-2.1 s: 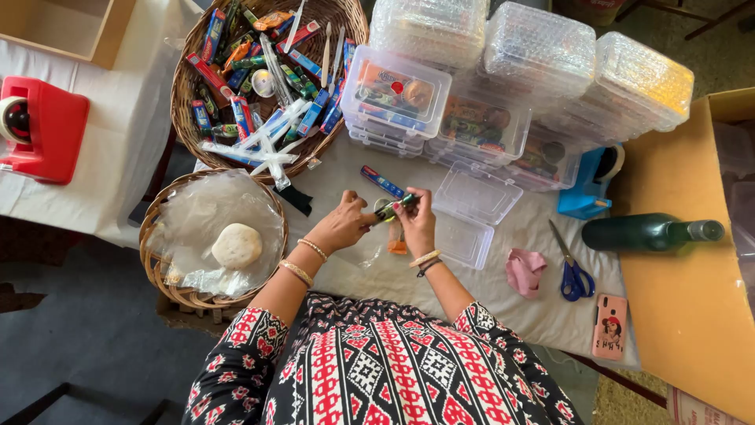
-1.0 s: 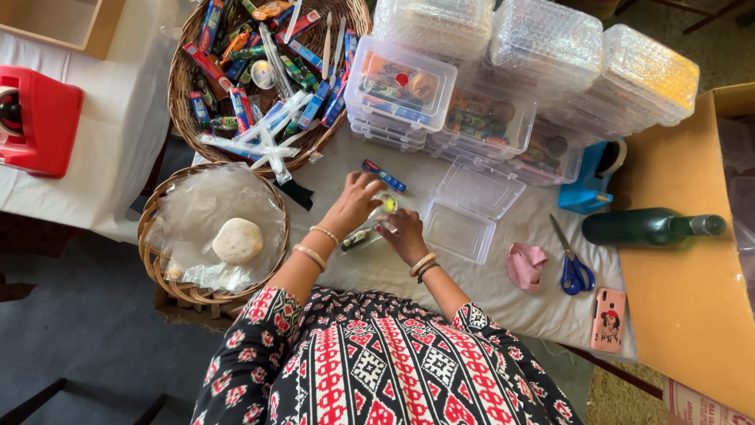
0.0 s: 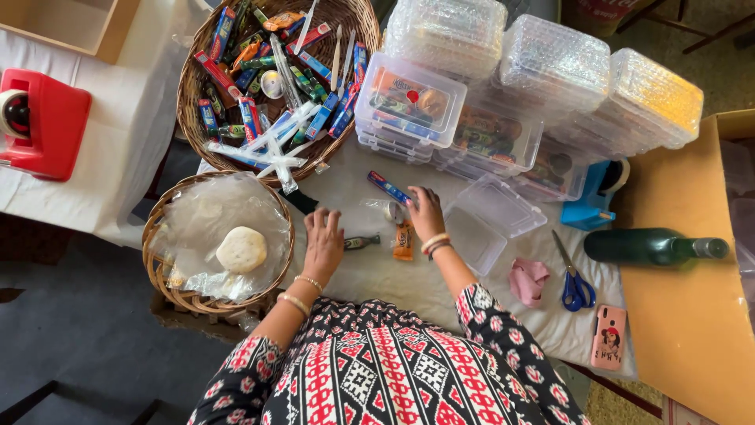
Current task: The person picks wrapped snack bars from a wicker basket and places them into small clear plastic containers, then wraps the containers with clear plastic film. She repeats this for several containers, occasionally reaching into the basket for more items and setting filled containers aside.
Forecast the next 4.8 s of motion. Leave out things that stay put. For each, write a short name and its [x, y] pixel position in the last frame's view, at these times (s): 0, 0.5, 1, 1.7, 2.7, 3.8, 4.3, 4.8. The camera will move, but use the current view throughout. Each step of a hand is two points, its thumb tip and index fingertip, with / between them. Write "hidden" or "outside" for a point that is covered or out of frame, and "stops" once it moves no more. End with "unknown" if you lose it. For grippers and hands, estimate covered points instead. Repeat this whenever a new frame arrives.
blue and red wrapped bar: [389, 189] [419, 205] [419, 229] [424, 228] [405, 233] [393, 224] [413, 232] [379, 222]
clear plastic pouch: [367, 220] [367, 220] [367, 220] [367, 220] [385, 221] [358, 210] [357, 201] [364, 191]
left hand: [340, 233]/[340, 213] [335, 245]/[335, 218] [336, 246]/[336, 220] [362, 238]/[364, 232] [358, 249]/[368, 238] [341, 248]/[329, 221] [340, 245]/[330, 213] [346, 237]/[340, 203]
right hand: [408, 201]/[410, 189] [435, 216]/[435, 201] [432, 239]/[431, 225] [438, 240]/[439, 227] [419, 242]/[419, 230] [407, 221]/[406, 217] [433, 230]/[430, 227] [397, 225]/[400, 221]

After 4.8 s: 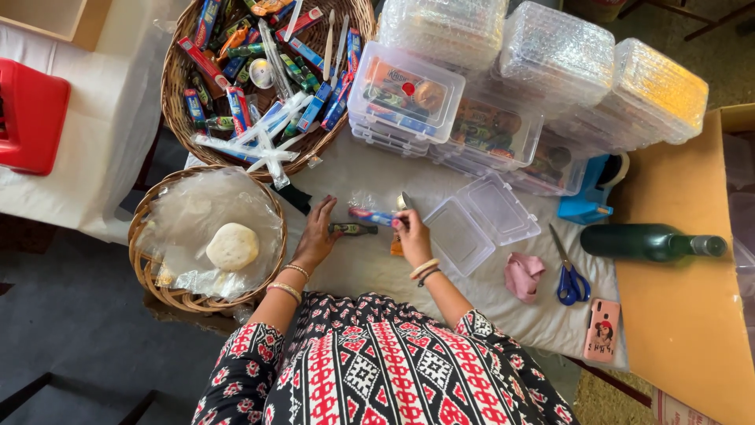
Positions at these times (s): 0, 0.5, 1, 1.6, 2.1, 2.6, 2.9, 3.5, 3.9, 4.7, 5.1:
blue and red wrapped bar: [375, 217] [361, 215] [355, 226] stops
orange wrapped bar: [398, 243] [398, 243] [398, 243] [405, 235] [418, 225] [399, 220] [366, 213] [337, 211] stops
small round foil-topped cup: [403, 202] [403, 202] [403, 202] [403, 202] [403, 202] [403, 202] [403, 202] [394, 200] [401, 207] [372, 213] [372, 213]
left hand: [341, 233]/[335, 199] [336, 225]/[333, 202] [331, 221]/[329, 201] [335, 225]/[330, 199] stops
right hand: [394, 220]/[397, 216] [377, 226]/[376, 209] [377, 234]/[370, 221] [412, 224]/[412, 211] [422, 224]/[423, 211] [413, 218]/[413, 207] [387, 217]/[390, 211] [402, 200]/[405, 194] [399, 211]/[411, 196] [389, 221]/[395, 206] [387, 214]/[387, 209]

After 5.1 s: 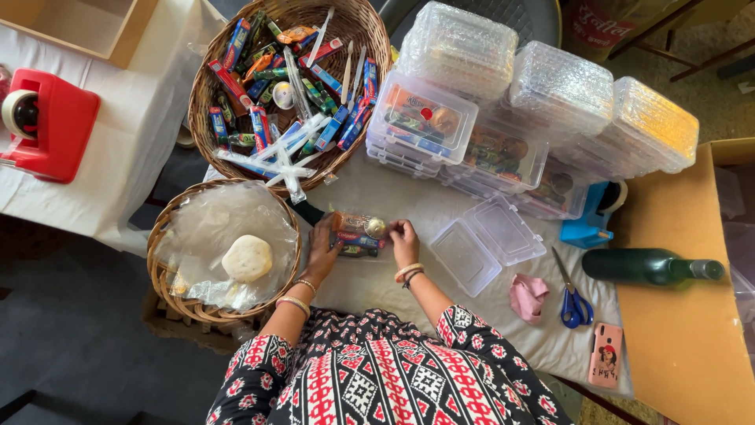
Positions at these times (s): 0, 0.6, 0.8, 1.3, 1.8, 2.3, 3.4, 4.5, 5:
blue and red wrapped bar: [359, 241] [359, 241] [359, 241] [359, 241] [391, 254] [473, 253] hidden [463, 260] [467, 256]
dark green wrapped bar: [357, 250] [357, 250] [357, 250] [357, 250] [382, 264] [464, 260] hidden [458, 266] [459, 262]
orange wrapped bar: [350, 223] [350, 223] [350, 223] [350, 223] [395, 233] [497, 235] hidden [463, 236] [467, 234]
small round foil-topped cup: [375, 227] [370, 225] [370, 224] [367, 222] [403, 240] [487, 248] [483, 251] [478, 251] [493, 253]
clear plastic pouch: [361, 235] [357, 236] [357, 235] [354, 230] [392, 246] [474, 251] [475, 256] [465, 257] [469, 252]
left hand: [341, 244]/[334, 212] [340, 244]/[332, 214] [339, 244]/[331, 213] [327, 240]/[317, 219] [358, 237]/[359, 225] [448, 232]/[460, 222] [454, 246]/[475, 236] [443, 249]/[467, 236] [453, 230]/[451, 208]
right hand: [392, 229]/[392, 225] [367, 232]/[386, 224] [366, 233]/[387, 225] [384, 222]/[389, 220] [427, 239]/[433, 240] [503, 258]/[514, 255] [487, 264]/[498, 244] [481, 278]/[484, 268] [530, 253]/[549, 240]

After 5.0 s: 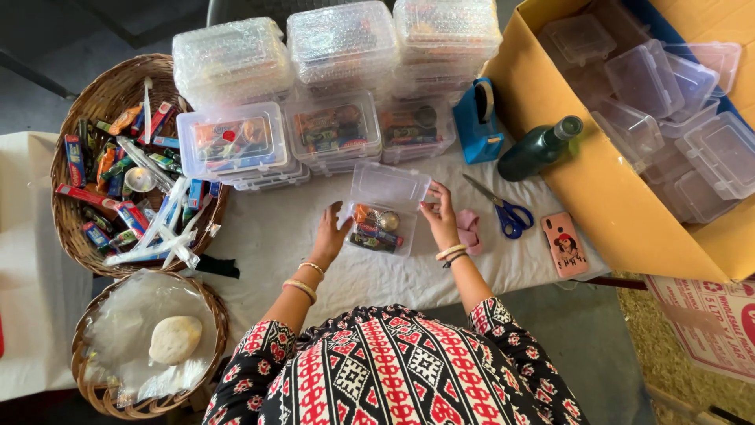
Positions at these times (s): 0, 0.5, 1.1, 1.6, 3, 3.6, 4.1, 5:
blue and red wrapped bar: [377, 234] [378, 232] [375, 233] [373, 235] [435, 178] hidden hidden hidden
dark green wrapped bar: [373, 243] [375, 241] [373, 241] [372, 245] [431, 188] hidden hidden hidden
orange wrapped bar: [367, 215] [367, 216] [365, 217] [360, 220] [415, 161] [398, 109] [390, 108] hidden
small round foil-topped cup: [389, 221] [388, 220] [387, 220] [383, 220] [447, 160] [425, 109] [420, 107] [437, 104]
clear plastic pouch: [377, 229] [378, 227] [376, 228] [373, 230] [435, 171] hidden hidden hidden
clear hinged plastic container: [382, 228] [380, 225] [378, 227] [376, 230] [437, 170] [415, 118] [411, 117] [436, 112]
left hand: [351, 219]/[340, 201] [354, 236]/[343, 219] [351, 238]/[341, 223] [350, 246]/[337, 226] [356, 242]/[351, 214] [327, 296]/[324, 278] [321, 297]/[319, 280] [287, 278]/[286, 266]
right hand: [420, 203]/[432, 181] [399, 257]/[406, 242] [391, 258]/[396, 241] [392, 258]/[395, 240] [474, 184]/[466, 180] [442, 128]/[458, 119] [437, 126]/[451, 115] [454, 232]/[455, 219]

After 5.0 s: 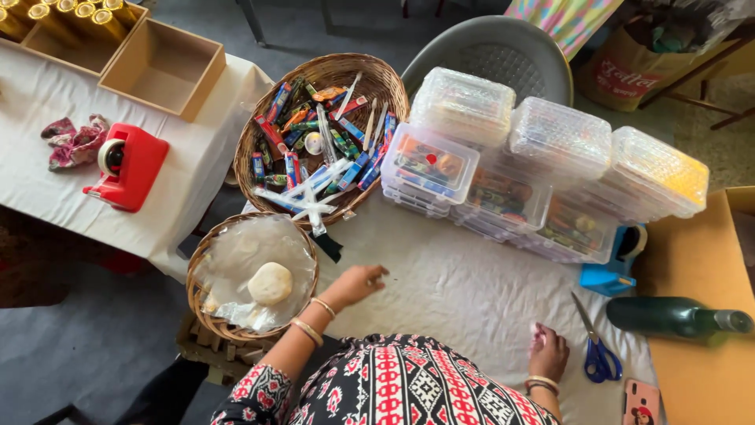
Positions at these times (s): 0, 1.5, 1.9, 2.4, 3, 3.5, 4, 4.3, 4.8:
pink cloth: [538, 339] [447, 282] [438, 300] [439, 307] [374, 266] [433, 293] [459, 302] stops
light blue wrapped bar: [353, 170] [353, 170] [353, 170] [345, 159] [362, 202] [377, 243] [373, 235] stops
red and blue wrapped bar: [293, 171] [313, 188] [279, 133] [292, 142] stops
left hand: [383, 286]/[386, 274] [312, 177]/[306, 155] [303, 155]/[286, 121] [335, 175]/[332, 163] [386, 282]/[385, 275] [366, 249]/[363, 243] [362, 215]/[364, 214] [351, 154]/[356, 150] [352, 154]/[357, 152]
right hand: [535, 335]/[543, 324] [454, 282]/[457, 275] [440, 299]/[443, 287] [441, 303]/[443, 296] [368, 292]/[375, 251] [428, 297]/[430, 286] [451, 309]/[468, 301] stops

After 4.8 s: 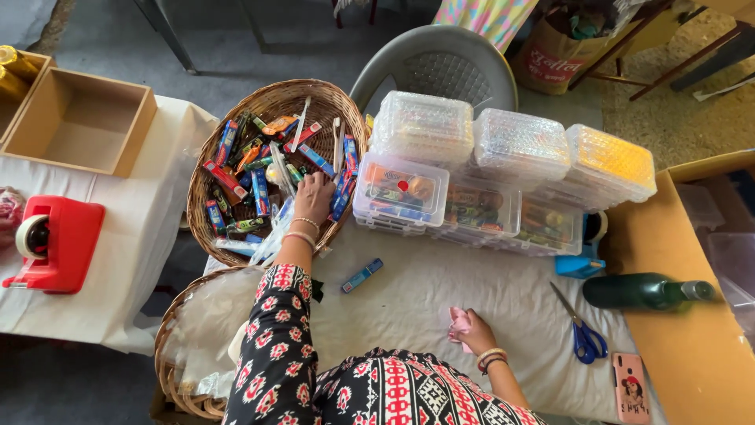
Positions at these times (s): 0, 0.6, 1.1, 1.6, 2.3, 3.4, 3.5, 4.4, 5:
pink cloth: [460, 325] [457, 321] [394, 338] [458, 333] [462, 330] [427, 309] [406, 309] [446, 327] [442, 320]
dark green wrapped bar: [295, 175] [302, 228] [382, 335] [378, 297] [377, 287] stops
small round foil-topped cup: [275, 174] [275, 174] [275, 174] [275, 174] [275, 174] [370, 299] [390, 305] [366, 276] [354, 262]
left hand: [324, 193]/[328, 190] [293, 237]/[288, 228] [382, 336]/[377, 327] [365, 305]/[356, 299] [294, 218]/[289, 207] [376, 310]/[370, 287] [395, 315]/[385, 292] [359, 257]/[357, 252] [280, 145]/[278, 137]
right hand: [449, 333]/[464, 320] [451, 315]/[458, 316] [388, 353]/[395, 337] [447, 333]/[461, 324] [451, 334]/[463, 324] [433, 298]/[415, 293] [409, 304]/[397, 299] [438, 336]/[449, 319] [433, 331]/[445, 311]

